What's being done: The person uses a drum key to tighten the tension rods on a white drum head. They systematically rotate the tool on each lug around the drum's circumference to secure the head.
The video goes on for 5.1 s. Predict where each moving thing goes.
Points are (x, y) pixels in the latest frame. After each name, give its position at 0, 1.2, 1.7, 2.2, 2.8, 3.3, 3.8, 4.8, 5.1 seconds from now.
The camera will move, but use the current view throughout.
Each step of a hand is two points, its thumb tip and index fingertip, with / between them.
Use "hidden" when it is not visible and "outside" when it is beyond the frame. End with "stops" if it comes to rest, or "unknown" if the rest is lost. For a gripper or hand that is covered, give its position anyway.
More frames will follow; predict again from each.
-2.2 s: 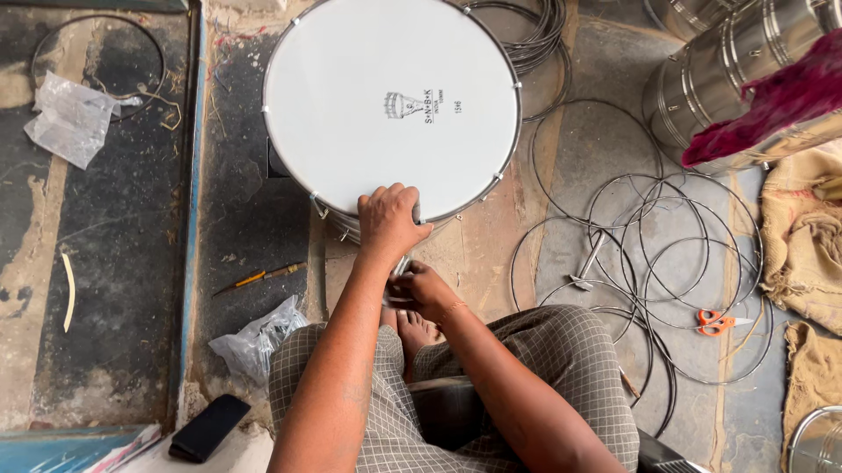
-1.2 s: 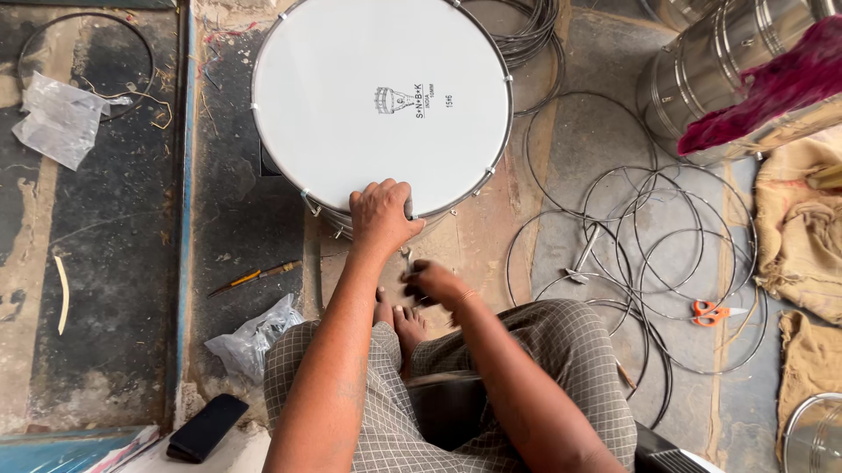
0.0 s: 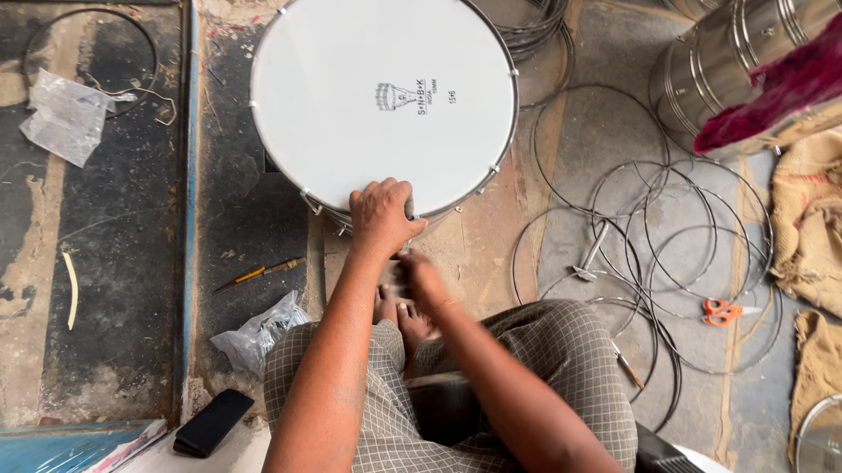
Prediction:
steel drum with white head: (384, 102) (385, 108) (384, 106) (381, 107) (383, 102) (382, 103) (380, 106) (403, 119) (384, 100)
small metal wrench (drum key): (404, 263) hidden (422, 250) (394, 269) (398, 254) (399, 271) (428, 263) (491, 246) (414, 265)
left hand: (422, 226)/(405, 212) (421, 227)/(404, 210) (423, 228)/(403, 214) (424, 225)/(406, 207) (424, 223)/(406, 205) (429, 221)/(410, 200) (423, 225)/(404, 209) (344, 157)/(315, 148) (430, 217)/(410, 196)
right hand: (405, 253)/(393, 255) (374, 259)/(367, 255) (422, 249)/(418, 262) (387, 278)/(383, 273) (392, 242)/(385, 246) (390, 281)/(389, 280) (378, 237)/(371, 234) (485, 253)/(475, 256) (403, 275)/(403, 277)

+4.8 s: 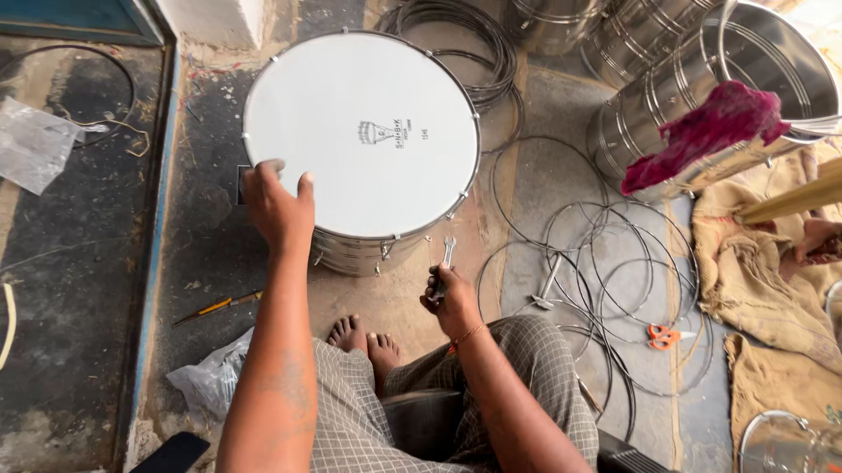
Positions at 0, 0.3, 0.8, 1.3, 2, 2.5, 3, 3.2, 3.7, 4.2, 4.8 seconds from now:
steel drum with white head: (362, 145) (344, 127) (346, 127) (347, 123) (361, 133) (347, 131) stops
small metal wrench (drum key): (445, 261) (373, 282) (382, 270) (391, 259) (431, 227) (377, 276) (354, 271) (350, 274) (383, 255) (352, 274) (387, 253)
left hand: (307, 178)/(279, 168) (388, 233)/(369, 214) (390, 238)/(370, 217) (396, 232)/(379, 214) (283, 198)/(280, 212) (385, 239)/(359, 220) stops
right hand: (439, 268)/(431, 272) (363, 291)/(363, 294) (341, 252)/(332, 244) (395, 268)/(399, 285) (434, 205)/(438, 209) (366, 281)/(368, 282) (336, 273)/(338, 268) (337, 274)/(339, 261) (392, 254)/(395, 263) (340, 286)/(343, 280) (392, 250)/(393, 253)

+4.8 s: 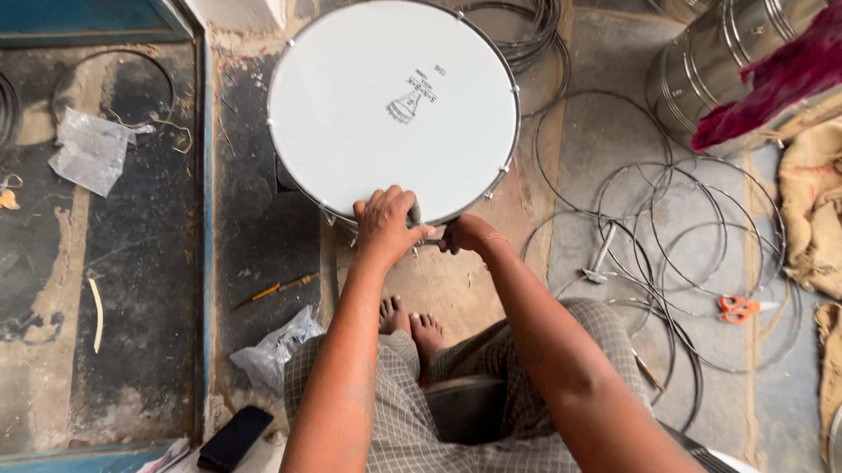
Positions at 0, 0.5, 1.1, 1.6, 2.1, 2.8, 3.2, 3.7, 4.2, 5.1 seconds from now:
small metal wrench (drum key): (435, 240) (403, 259) (439, 235) (411, 256) (447, 238) (415, 255) (447, 242) (416, 268) (442, 255) (420, 255)
right hand: (440, 237)/(442, 240) (392, 271)/(394, 263) (455, 236)/(449, 239) (401, 263)/(405, 260) (451, 238)/(457, 241) (403, 253)/(406, 250) (444, 242)/(447, 247) (414, 271)/(418, 273) (442, 252)/(440, 256) (407, 259)/(408, 253)

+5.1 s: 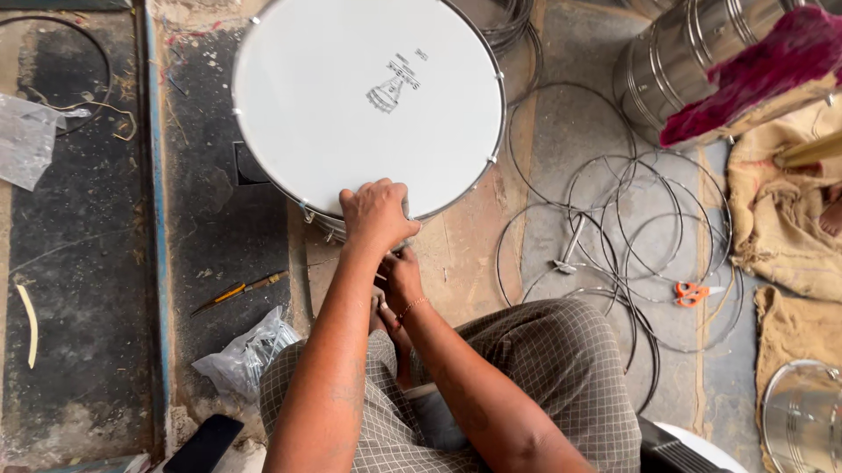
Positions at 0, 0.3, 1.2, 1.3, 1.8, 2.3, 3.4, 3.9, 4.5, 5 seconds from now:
small metal wrench (drum key): (396, 251) (400, 257) (411, 272) (394, 268) (422, 252) (405, 268) (423, 248) (390, 258) (427, 245) (394, 257)
right hand: (382, 255)/(383, 249) (381, 254)/(376, 246) (415, 279)/(406, 277) (395, 275)/(392, 276) (422, 255)/(418, 263) (407, 278)/(397, 274) (424, 258)/(418, 265) (380, 255)/(378, 242) (435, 251)/(430, 263) (378, 265)/(375, 248)

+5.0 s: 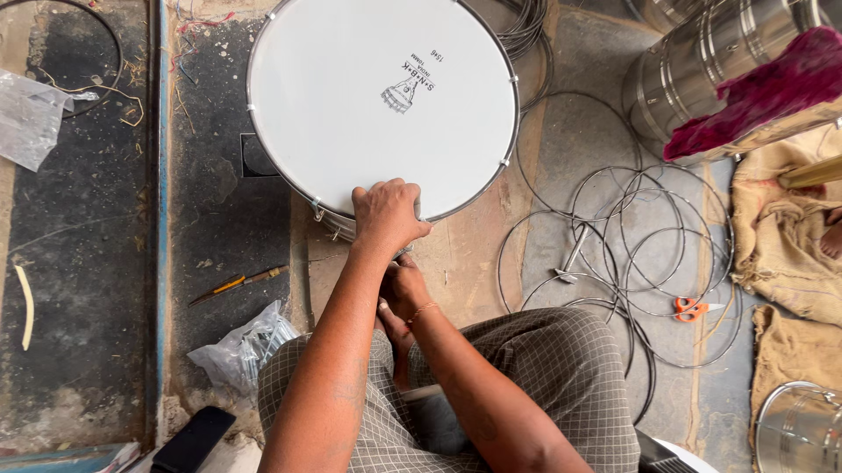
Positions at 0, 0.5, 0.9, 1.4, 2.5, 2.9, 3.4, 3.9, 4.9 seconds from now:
small metal wrench (drum key): (399, 256) (402, 256) (438, 241) (448, 260) (433, 244) (444, 256) (398, 253) (414, 267) (432, 241)
right hand: (382, 263)/(379, 246) (381, 249)/(380, 245) (445, 259)/(438, 251) (446, 262)/(438, 265) (444, 259)/(438, 256) (437, 265)/(441, 269) (384, 251)/(381, 240) (407, 274)/(401, 273) (445, 260)/(444, 252)

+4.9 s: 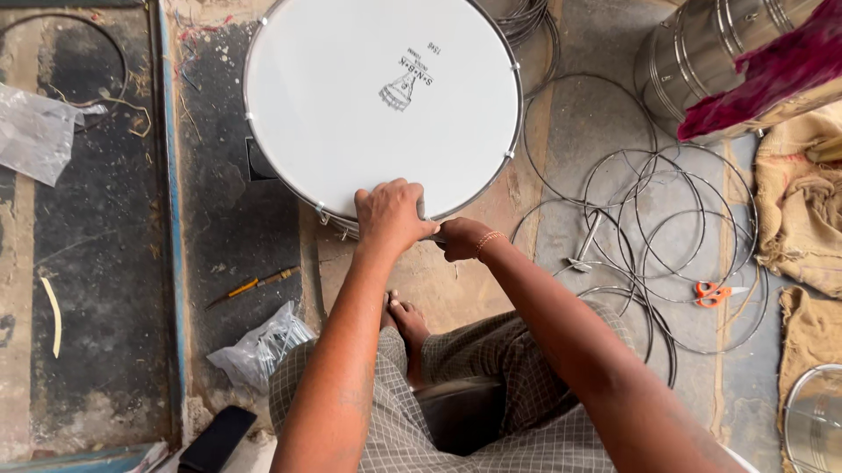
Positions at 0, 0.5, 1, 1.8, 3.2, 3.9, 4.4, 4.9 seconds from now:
small metal wrench (drum key): (438, 238) (411, 259) (406, 251) (435, 248) (434, 234) (407, 255) (408, 253) (436, 236)
right hand: (451, 257)/(450, 249) (407, 268)/(401, 267) (393, 256)/(394, 248) (436, 263)/(434, 269) (448, 248)/(444, 242) (402, 265)/(396, 259) (387, 263)/(401, 260) (451, 258)/(447, 250)

